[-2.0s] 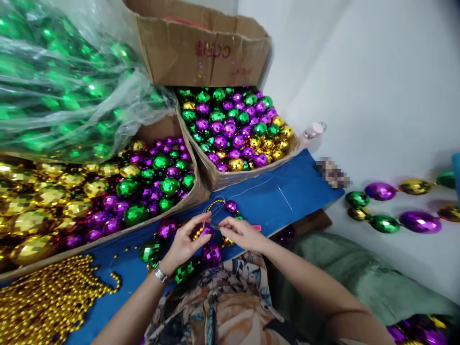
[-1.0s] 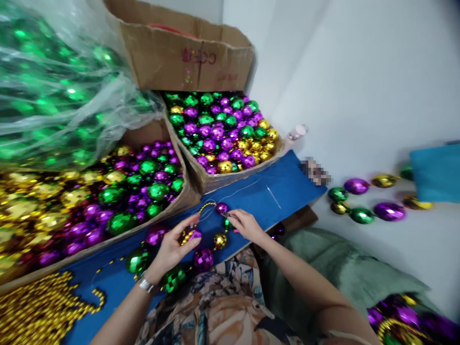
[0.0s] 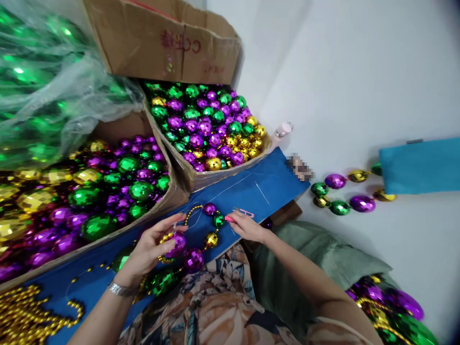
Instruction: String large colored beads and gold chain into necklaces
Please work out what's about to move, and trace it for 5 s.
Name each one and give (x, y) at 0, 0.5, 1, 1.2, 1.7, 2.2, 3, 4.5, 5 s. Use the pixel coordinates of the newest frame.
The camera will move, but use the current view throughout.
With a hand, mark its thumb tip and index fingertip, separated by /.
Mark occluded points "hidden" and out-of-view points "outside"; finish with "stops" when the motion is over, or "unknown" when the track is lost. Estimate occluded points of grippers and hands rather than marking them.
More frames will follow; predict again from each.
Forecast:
large-bead necklace with gold chain: (178, 249) (165, 257) (165, 256) (166, 255) (166, 252) (148, 266) (149, 271) (277, 312) outside
pink lighter: (230, 219) (190, 227) (187, 226) (188, 227) (220, 225) (239, 223) stops
left hand: (178, 239)/(182, 215) (183, 247)/(185, 216) (182, 246)/(185, 216) (183, 245)/(184, 215) (163, 216)/(158, 196) (92, 196)/(56, 162) (43, 215)/(35, 184) (183, 253)/(182, 237) (188, 249)/(191, 238)
right hand: (231, 224)/(227, 221) (185, 230)/(192, 231) (184, 229)/(190, 228) (182, 230)/(188, 227) (228, 219)/(230, 217) (158, 246)/(164, 225) unknown

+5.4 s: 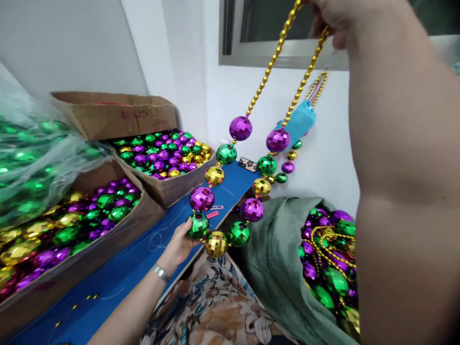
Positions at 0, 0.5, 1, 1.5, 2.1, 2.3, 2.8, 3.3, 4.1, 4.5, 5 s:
large-bead necklace with gold chain: (241, 168) outside (421, 253) (323, 220) (323, 220) (323, 220) (323, 220) (323, 220) hidden hidden hidden
white thread: (160, 238) (160, 238) (160, 238) (192, 232) (189, 217) (209, 197) (193, 194) (190, 243) (191, 250) (184, 247) (180, 243)
strand of small gold beads: hidden hidden hidden hidden hidden hidden (55, 344) (55, 344) (37, 324) (31, 330) (28, 336)
left hand: (192, 220)/(198, 220) (283, 230)/(285, 231) (268, 227)/(261, 217) (206, 199)/(209, 201) (171, 198)/(179, 205) (191, 207)/(196, 211) (210, 246)/(213, 247) (101, 310)/(112, 292) (111, 265)/(121, 267) (125, 263)/(131, 272) (119, 270)/(128, 272)

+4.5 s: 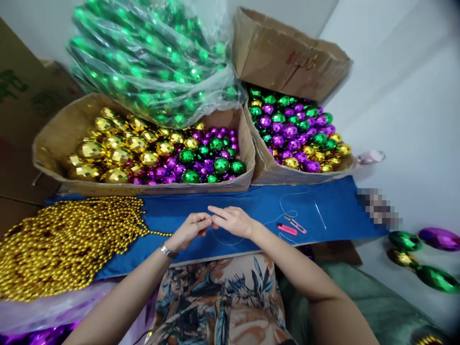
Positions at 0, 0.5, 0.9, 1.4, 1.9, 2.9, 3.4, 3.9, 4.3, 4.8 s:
white thread: (248, 235) (246, 227) (252, 227) (252, 227) (253, 227) (256, 225) (256, 225) (259, 223) (274, 218) (289, 212)
strand of small gold beads: (161, 234) (158, 234) (159, 229) (157, 237) (155, 239) (159, 239) (161, 240) (160, 236) (203, 220) (242, 233)
left hand: (214, 220)/(212, 227) (207, 220)/(209, 224) (206, 221)/(205, 224) (208, 225)/(206, 229) (208, 230)/(206, 233) (208, 228)/(211, 228) (209, 224)/(209, 229) (205, 227)/(207, 230) (187, 224)/(190, 222) (191, 241)/(192, 235)
right hand: (215, 220)/(214, 219) (221, 219)/(215, 219) (211, 223)/(205, 217) (208, 232)/(204, 225) (210, 224)/(204, 223) (212, 225)/(210, 226) (223, 208)/(223, 211) (210, 223)/(204, 220) (254, 202)/(257, 203) (308, 216)/(312, 219)

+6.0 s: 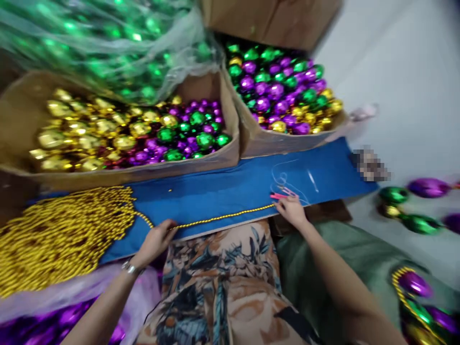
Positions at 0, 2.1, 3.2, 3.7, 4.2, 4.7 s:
pink thread snips: (287, 191) (287, 191) (287, 191) (281, 188) (244, 195) (214, 198)
white thread: (282, 179) (279, 173) (210, 190) (216, 190) (208, 195) (229, 188)
strand of small gold beads: (224, 217) (220, 201) (274, 166) (283, 165) stops
left hand: (175, 231)/(175, 230) (170, 220)/(170, 219) unknown
right hand: (272, 203)/(277, 207) (274, 185)/(277, 186) (299, 172)/(295, 166) (284, 191)/(283, 187) (245, 196)/(241, 192) (213, 201)/(214, 196)

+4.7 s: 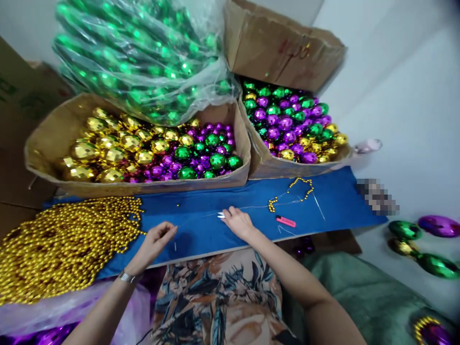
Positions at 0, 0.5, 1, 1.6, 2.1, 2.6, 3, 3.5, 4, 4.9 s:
pink thread snips: (224, 216) (215, 217) (255, 207) (401, 195) outside (342, 241) (340, 241) (336, 239) (332, 237) (328, 236)
white thread: (241, 208) (245, 208) (234, 208) (291, 188) (342, 225) (321, 232) (322, 232) (321, 231) (320, 229) (307, 195)
strand of small gold beads: (293, 190) (293, 190) (293, 190) (279, 197) stops
left hand: (178, 228)/(173, 236) (174, 229)/(169, 236) (182, 219)/(179, 220) (289, 196)/(291, 212) (316, 219)/(311, 223) (325, 228)/(320, 231) (328, 229)/(323, 232) (327, 228)/(322, 231) (327, 226)/(322, 230) (306, 201)/(296, 202)
right hand: (223, 219)/(224, 213) (211, 220)/(213, 218) (251, 210)/(253, 207) (352, 198)/(338, 190) (439, 240)/(443, 249) (330, 243)/(324, 239) (327, 243)/(322, 238) (323, 241)/(315, 236) (317, 237)/(311, 234) (315, 241)/(316, 237)

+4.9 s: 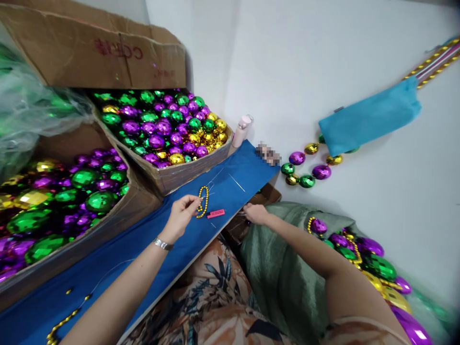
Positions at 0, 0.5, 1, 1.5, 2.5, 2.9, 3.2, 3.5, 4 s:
pink thread snips: (245, 209) (230, 203) (233, 204) (227, 204) stops
white thread: (205, 192) (189, 199) (183, 212) (181, 217) (169, 231) (165, 234) (161, 230) stops
long metal needle: (237, 184) (237, 184) (237, 184) (237, 184) (234, 181) (228, 171) (189, 215) (193, 229) (194, 231)
left hand: (203, 200)/(201, 202) (183, 207)/(182, 209) (176, 219)/(177, 221) (176, 225)/(177, 225) (168, 235)/(170, 233) (162, 237)/(164, 235) (159, 237)/(161, 234) stops
right hand: (243, 217)/(244, 212) (231, 207)/(229, 200) (237, 215)/(239, 214) (228, 211)/(228, 209) (237, 188)/(240, 185) (224, 186)/(224, 185) (176, 220)/(173, 219) (170, 233)/(160, 233) (172, 234)/(160, 233)

